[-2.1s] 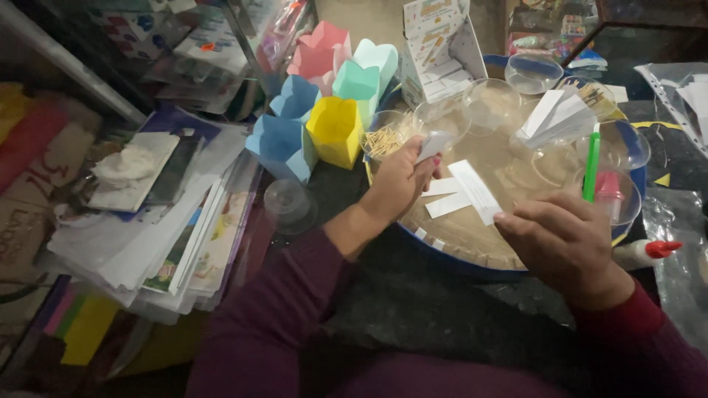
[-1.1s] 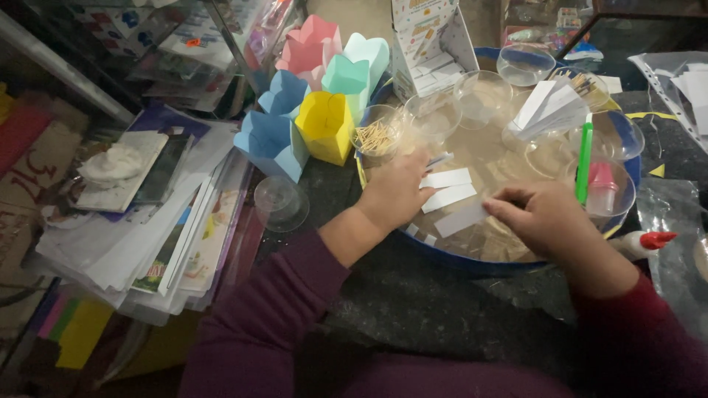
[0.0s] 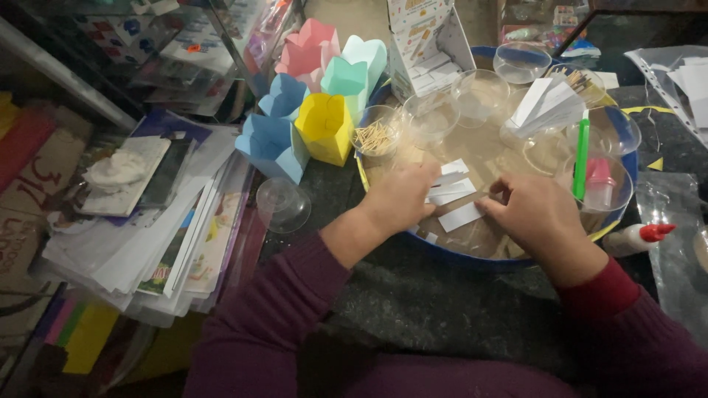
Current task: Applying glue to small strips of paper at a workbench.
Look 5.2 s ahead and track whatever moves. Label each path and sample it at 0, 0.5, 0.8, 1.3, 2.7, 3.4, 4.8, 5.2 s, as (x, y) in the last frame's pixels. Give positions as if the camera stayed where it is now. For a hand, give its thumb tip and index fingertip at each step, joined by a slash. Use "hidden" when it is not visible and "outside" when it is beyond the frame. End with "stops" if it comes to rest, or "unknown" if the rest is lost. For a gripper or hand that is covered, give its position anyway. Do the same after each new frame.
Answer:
bunch of white paper strips: (445, 186) (436, 164) (428, 153) (436, 161) (443, 176) (439, 169) (448, 171) (442, 166)
white paper strip: (451, 192) (450, 174) (450, 169) (458, 178) (459, 196) (461, 201) (454, 197) (454, 197)
left hand: (433, 205)/(432, 180) (431, 180)/(432, 154) (431, 180)/(430, 165) (436, 189)/(436, 175) (448, 197)/(460, 187) (443, 181)/(453, 178) (444, 179)/(439, 185) (442, 175)/(437, 185)
right hand: (483, 203)/(500, 200) (493, 188)/(498, 184) (495, 186)/(496, 183) (487, 188)/(485, 165) (475, 210)/(476, 203) (485, 192)/(487, 177) (505, 182)/(501, 169) (548, 175)/(551, 167)

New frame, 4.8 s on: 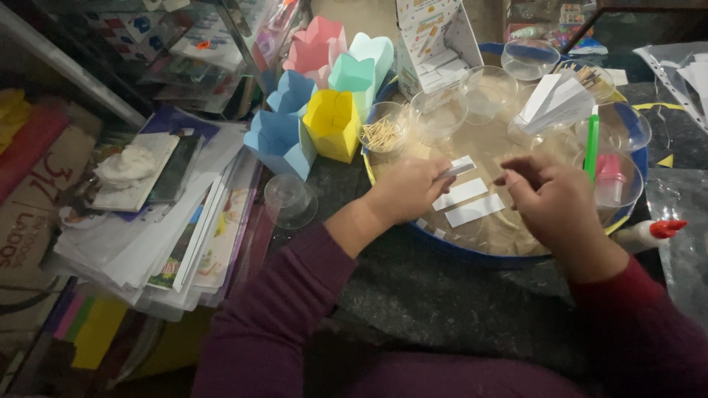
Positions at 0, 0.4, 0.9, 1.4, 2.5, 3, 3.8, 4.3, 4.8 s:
bunch of white paper strips: (455, 169) (449, 164) (439, 154) (448, 166) (461, 234) stops
white glue bottle with red cap: (646, 233) (646, 233) (646, 233) (648, 245) (517, 181) (520, 181) (518, 180) (521, 179) (522, 168)
left hand: (451, 177)/(445, 183) (449, 173)/(443, 183) (434, 165)/(441, 160) (446, 177)/(449, 175) (440, 228)/(459, 229) (441, 229)/(455, 230) (441, 229)/(456, 230) (441, 229)/(456, 230) (446, 234)/(460, 228)
right hand: (512, 179)/(507, 167) (555, 171)/(558, 164) outside (636, 257)/(656, 248) (514, 204)/(527, 196) (515, 199)/(528, 200) (513, 198)/(524, 199) (516, 198)/(526, 198) (524, 189)/(531, 193)

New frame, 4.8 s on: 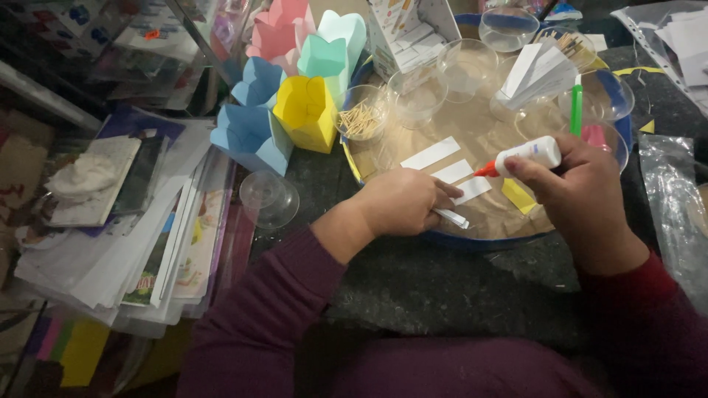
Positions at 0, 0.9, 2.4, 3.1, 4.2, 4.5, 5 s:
bunch of white paper strips: (450, 218) (451, 219) (455, 208) (455, 209) (442, 182) stops
white glue bottle with red cap: (523, 157) (497, 150) (499, 148) (506, 139) (484, 127) (482, 128) (477, 130)
left hand: (434, 218)/(448, 210) (433, 217)/(448, 211) (436, 209)/(432, 207) (438, 210)/(434, 207) (427, 187)/(418, 181) stops
right hand: (513, 167)/(520, 170) (480, 161)/(501, 163) (482, 163)/(496, 160) (486, 148)/(509, 153) (467, 138)/(482, 141) (459, 139)/(485, 139) (457, 143)/(483, 137)

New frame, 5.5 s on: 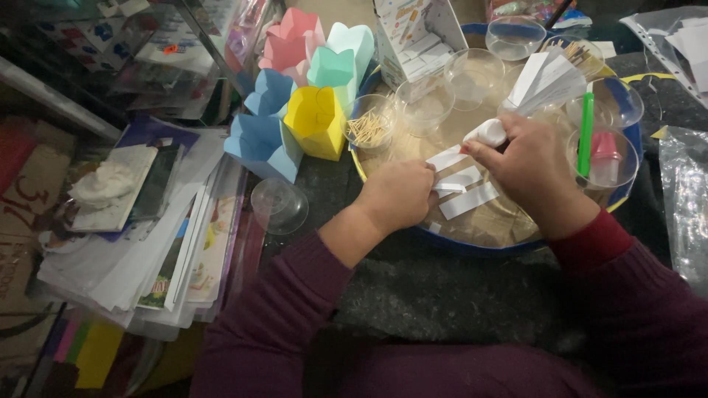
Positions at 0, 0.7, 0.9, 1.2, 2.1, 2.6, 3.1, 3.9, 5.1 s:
white glue bottle with red cap: (486, 135) (498, 130) (491, 134) (491, 132) (484, 134) (496, 126) (492, 130) (491, 129) (520, 109)
right hand: (466, 147)/(488, 142) (478, 143)/(497, 142) (473, 145)/(499, 153) (474, 142)/(494, 145) (464, 147)/(487, 140) (478, 136)/(497, 134) (476, 139)/(489, 143) (474, 138)/(492, 141) (518, 118)/(530, 104)

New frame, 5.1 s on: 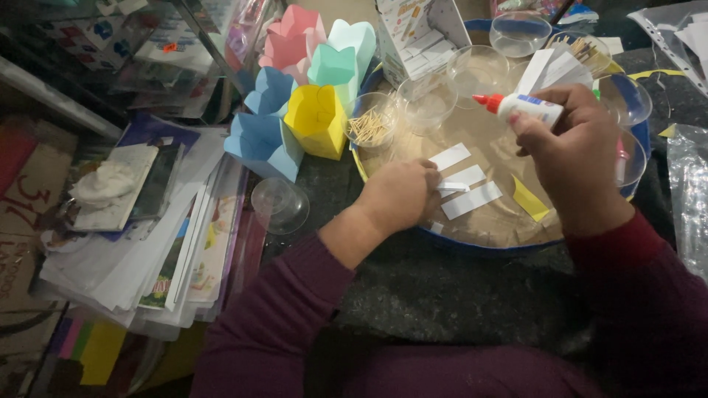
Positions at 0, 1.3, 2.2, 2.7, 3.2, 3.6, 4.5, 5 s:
bunch of white paper strips: (452, 187) (454, 173) (451, 177) (445, 202) (439, 210) (447, 210) (443, 205) (390, 161)
white glue bottle with red cap: (523, 108) (486, 119) outside (641, 215) hidden hidden hidden (642, 212)
left hand: (435, 195)/(429, 187) (440, 185)/(442, 176) (440, 186)/(442, 175) (429, 209)/(428, 199) (428, 216)/(428, 206) (429, 216)/(434, 204) (429, 210)/(432, 198) (411, 173)/(415, 174)
right hand: (521, 117)/(534, 104) (482, 154)/(486, 115) (676, 198)/outside (628, 225)/(658, 207) (511, 179)/(520, 171) (368, 128)/(369, 122) (384, 128)/(391, 124) (433, 185)/(436, 182)

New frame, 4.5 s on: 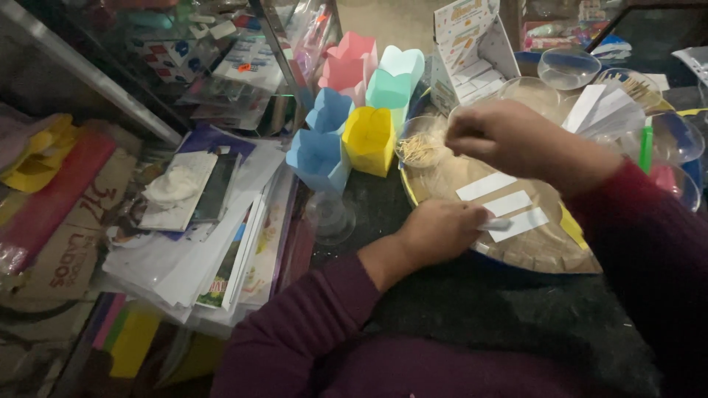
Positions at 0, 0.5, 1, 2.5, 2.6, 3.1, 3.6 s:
bunch of white paper strips: (493, 224) (452, 179) (460, 185) (480, 205) stops
wooden toothpick: hidden (484, 194) (499, 188) (517, 172) stops
left hand: (479, 228)/(482, 217) (473, 191)/(474, 193) (477, 196)/(475, 195) (461, 207)/(454, 216) (462, 207)/(453, 216) (463, 210)/(460, 212) (466, 208)/(463, 210)
right hand: (449, 149)/(454, 145) (492, 204)/(493, 202) (507, 191)/(499, 189) (520, 170)/(516, 172) stops

